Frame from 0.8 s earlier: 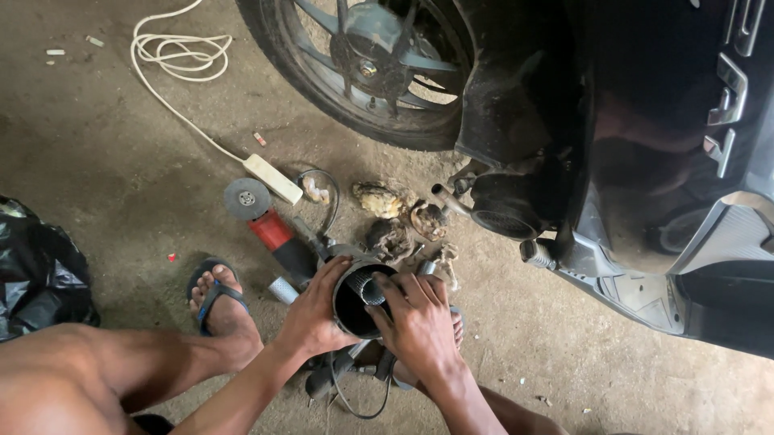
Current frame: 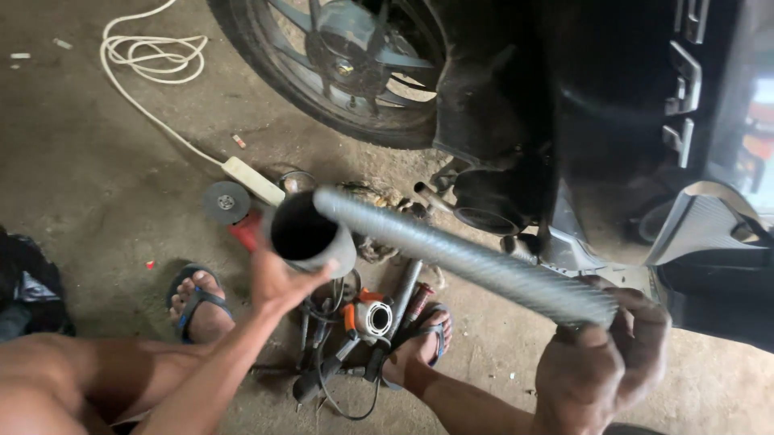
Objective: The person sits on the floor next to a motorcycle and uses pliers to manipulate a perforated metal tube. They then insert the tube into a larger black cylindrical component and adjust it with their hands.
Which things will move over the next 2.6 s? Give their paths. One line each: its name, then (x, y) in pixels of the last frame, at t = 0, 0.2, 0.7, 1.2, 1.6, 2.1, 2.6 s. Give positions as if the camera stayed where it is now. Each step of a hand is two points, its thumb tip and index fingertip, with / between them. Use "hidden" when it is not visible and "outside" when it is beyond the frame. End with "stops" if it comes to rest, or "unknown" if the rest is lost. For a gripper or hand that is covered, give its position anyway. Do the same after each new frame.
perforated metal tube: (466, 257) (439, 225) (386, 212) (340, 233) (311, 212) (363, 213) (345, 188)
dark cylindrical muffler canister: (311, 236) (292, 221) (291, 216) (298, 222) (326, 208) stops
orange-handled pliers: (356, 311) (356, 311) (356, 311) (356, 311) (356, 311) (356, 311) (413, 284)
left hand: (329, 266)/(300, 224) (293, 227)/(242, 205) (247, 212)/(255, 221) (256, 232)/(269, 254) (325, 168)/(317, 182) (362, 235)/(370, 193) (354, 204)/(369, 182)
right hand: (607, 310)/(604, 297) (569, 308)/(567, 281) (471, 283)/(455, 279) (406, 296)/(389, 291) (382, 292)/(395, 286) (392, 287)/(387, 295) (427, 329)/(431, 283)

